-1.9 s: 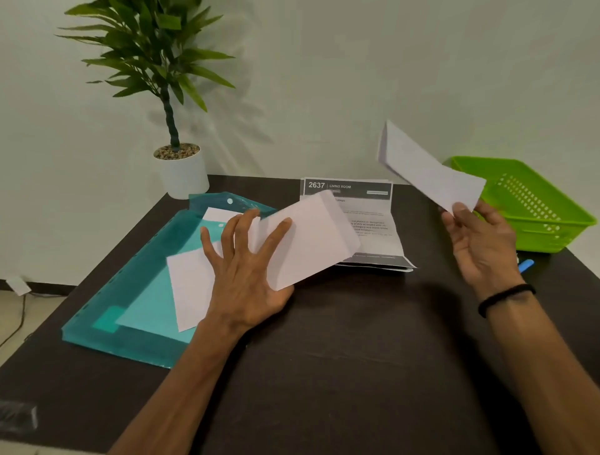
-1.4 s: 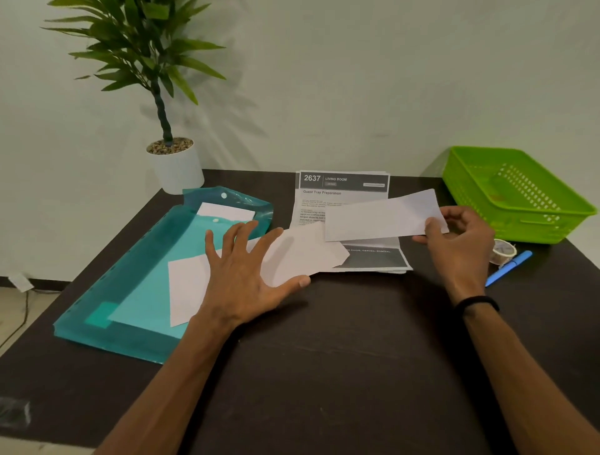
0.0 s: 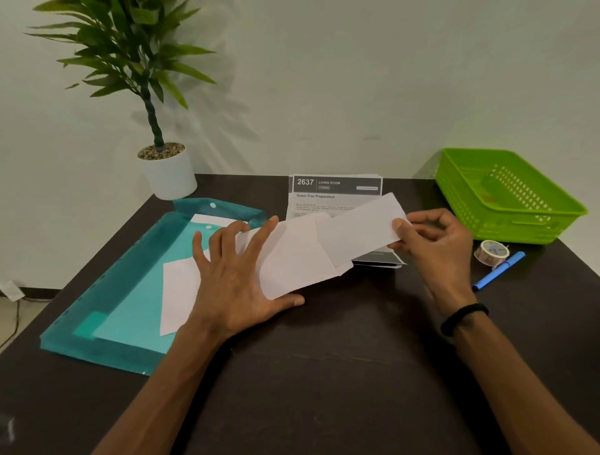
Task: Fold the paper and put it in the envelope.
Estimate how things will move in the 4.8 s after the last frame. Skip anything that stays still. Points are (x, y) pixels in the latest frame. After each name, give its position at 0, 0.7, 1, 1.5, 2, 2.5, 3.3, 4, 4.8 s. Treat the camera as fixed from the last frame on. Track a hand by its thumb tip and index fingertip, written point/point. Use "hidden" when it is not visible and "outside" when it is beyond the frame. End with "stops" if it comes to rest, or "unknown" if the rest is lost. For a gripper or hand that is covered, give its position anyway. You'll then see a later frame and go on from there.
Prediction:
white envelope: (255, 265) (262, 266) (261, 267) (270, 269) (275, 250) (253, 261) (363, 319) (360, 360) (358, 362)
folded white paper: (356, 232) (344, 233) (338, 231) hidden hidden hidden hidden hidden hidden
left hand: (302, 293)/(268, 217) (315, 290)/(282, 216) (315, 290)/(282, 217) (326, 293)/(295, 219) (337, 280)/(305, 200) (319, 242)/(264, 202) (292, 246)/(288, 240) (314, 259)/(321, 256) (329, 262)/(315, 245)
right hand: (398, 222)/(409, 222) (357, 241)/(365, 230) (343, 248)/(346, 235) (333, 258)/(332, 245) (372, 224)/(358, 222) (349, 256)/(352, 252) (363, 252)/(372, 230) (350, 264)/(347, 257) (339, 266)/(350, 250)

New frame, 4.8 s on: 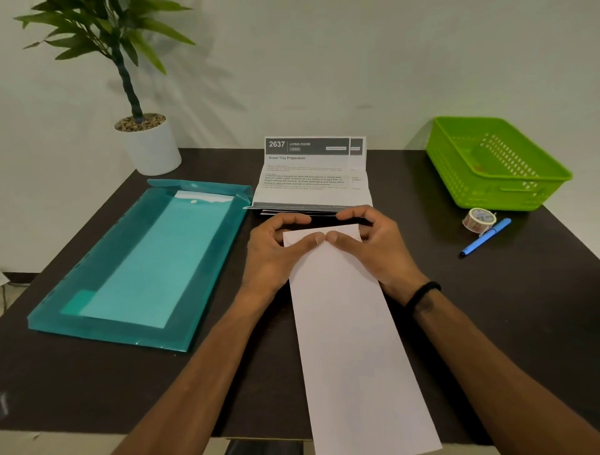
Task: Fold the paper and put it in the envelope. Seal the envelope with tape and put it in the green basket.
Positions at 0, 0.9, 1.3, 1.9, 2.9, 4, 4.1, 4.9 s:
white envelope: (349, 326) (357, 299) (363, 222) (333, 282) (327, 286) stops
patterned tape roll: (479, 221) (479, 221) (479, 221) (479, 221) (479, 221) (453, 205) (412, 207) (362, 238)
left hand: (320, 231)/(305, 215) (280, 216)/(284, 204) (264, 214)/(276, 214) (276, 245)/(246, 224) (313, 282)/(310, 251) (368, 228)/(367, 222) (367, 217)/(364, 200) (361, 219)/(374, 210)
right hand: (330, 235)/(341, 219) (348, 278)/(340, 251) (367, 208)/(356, 200) (326, 308)/(320, 287) (356, 283)/(353, 274) (444, 216)/(450, 209) (408, 222)/(410, 215) (381, 231)/(374, 226)

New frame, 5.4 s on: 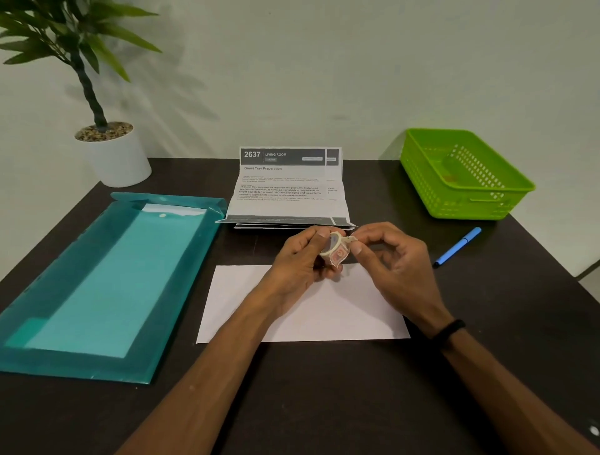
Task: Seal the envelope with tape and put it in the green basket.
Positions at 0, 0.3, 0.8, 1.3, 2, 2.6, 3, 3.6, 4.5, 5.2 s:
left hand: (328, 231)/(346, 237) (325, 231)/(343, 237) (325, 232)/(340, 236) (323, 227)/(333, 228) (328, 235)/(342, 228) (326, 244)/(336, 227) (327, 238)/(336, 213) (330, 240)/(338, 232) (328, 247)/(338, 235) (332, 244)/(337, 228)
right hand: (355, 244)/(351, 241) (355, 244)/(352, 243) (357, 244)/(356, 241) (334, 262)/(354, 254) (336, 264)/(335, 253) (344, 257)/(344, 247) (352, 247)/(352, 243) (348, 252)/(347, 245) (345, 253)/(346, 248) (368, 235)/(368, 233)

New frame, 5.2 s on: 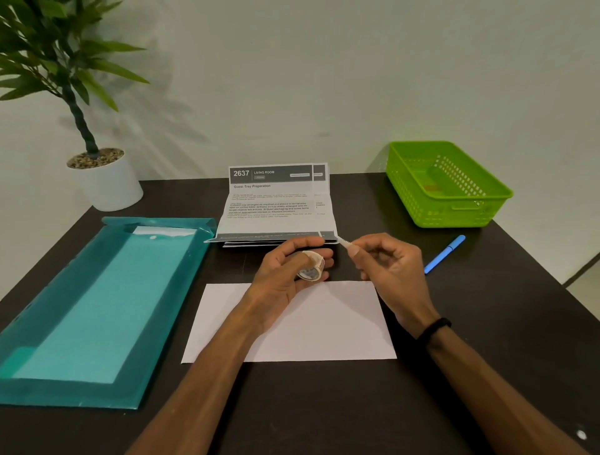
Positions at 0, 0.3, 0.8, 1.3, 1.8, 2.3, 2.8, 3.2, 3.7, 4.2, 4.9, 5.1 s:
patterned tape roll: (311, 266) (331, 263) (404, 242) stops
small orange patterned tape piece: (344, 243) (385, 221) (418, 213) (377, 239) (342, 258) (342, 263) (345, 265) (351, 270) (347, 265) (350, 263) (362, 281) (361, 285)
left hand: (317, 259)/(322, 243) (349, 270)/(348, 233) (423, 250)/(422, 225) (382, 241)/(369, 230) (334, 260)/(340, 253) (332, 262)/(333, 242) (337, 266)/(336, 244) (344, 268)/(344, 262) (340, 265)/(339, 259) (348, 267)/(342, 264) (346, 284)/(346, 278) (346, 284)/(347, 278)
right hand: (352, 249)/(352, 247) (391, 227)/(387, 225) (420, 224)/(426, 211) (378, 236)/(392, 226) (354, 254)/(358, 241) (349, 261)/(352, 249) (358, 256)/(356, 246) (359, 256)/(357, 246) (360, 257)/(363, 248) (358, 260)/(361, 254) (364, 275)/(360, 272) (363, 279)/(359, 275)

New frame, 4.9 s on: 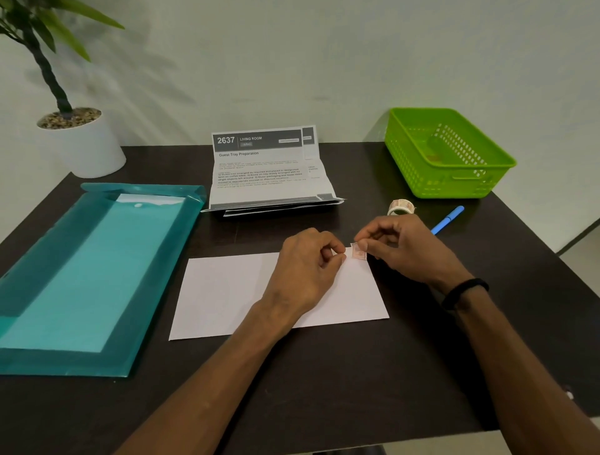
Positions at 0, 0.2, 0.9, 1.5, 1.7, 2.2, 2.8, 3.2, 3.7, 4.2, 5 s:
left hand: (342, 254)/(343, 248) (343, 253)/(343, 248) (354, 258)/(346, 244) (356, 257)/(357, 242) (343, 258)/(356, 248) (344, 258)/(354, 248) (344, 255)/(354, 241) (347, 251)/(353, 235) (339, 250)/(344, 231) (254, 320)/(254, 252) (256, 274)/(244, 258)
right hand: (361, 245)/(357, 241) (360, 248)/(356, 245) (359, 252)/(364, 242) (357, 253)/(364, 244) (356, 253)/(365, 244) (354, 256)/(369, 245) (354, 246)/(370, 239) (361, 253)/(371, 244) (363, 283)/(365, 251) (367, 295)/(381, 286) (376, 286)/(382, 284)

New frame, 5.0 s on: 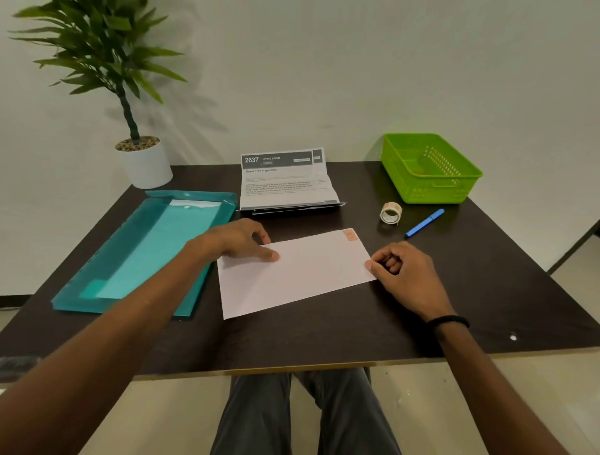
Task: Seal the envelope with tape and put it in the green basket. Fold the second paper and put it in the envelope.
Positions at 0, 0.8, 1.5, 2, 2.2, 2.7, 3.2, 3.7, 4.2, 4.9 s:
white envelope: (295, 270) (333, 249) (441, 168) (447, 175) (438, 170) (432, 169) stops
small orange patterned tape piece: (351, 235) (345, 183) (408, 103) hidden hidden hidden hidden hidden hidden hidden
printed sheet numbered 2637: (281, 180) (281, 180) (281, 180) (281, 180) (281, 180) (281, 180) (281, 180) (280, 185) (283, 184) (295, 210)
left hand: (278, 254)/(269, 244) (311, 239)/(306, 239) (428, 222)/(410, 176) (435, 183)/(409, 163) (429, 176)/(405, 164) (404, 168)/(393, 162) (249, 182)/(241, 183) (247, 191)/(237, 190) (241, 177)/(241, 196) (256, 187)/(256, 192)
right hand: (369, 263)/(374, 261) (360, 279)/(375, 278) (478, 221)/(483, 210) (479, 191)/(475, 188) (471, 180)/(472, 180) (468, 160)/(476, 175) (337, 166)/(344, 172) (318, 202)/(326, 200) (322, 191)/(331, 183) (346, 204)/(318, 180)

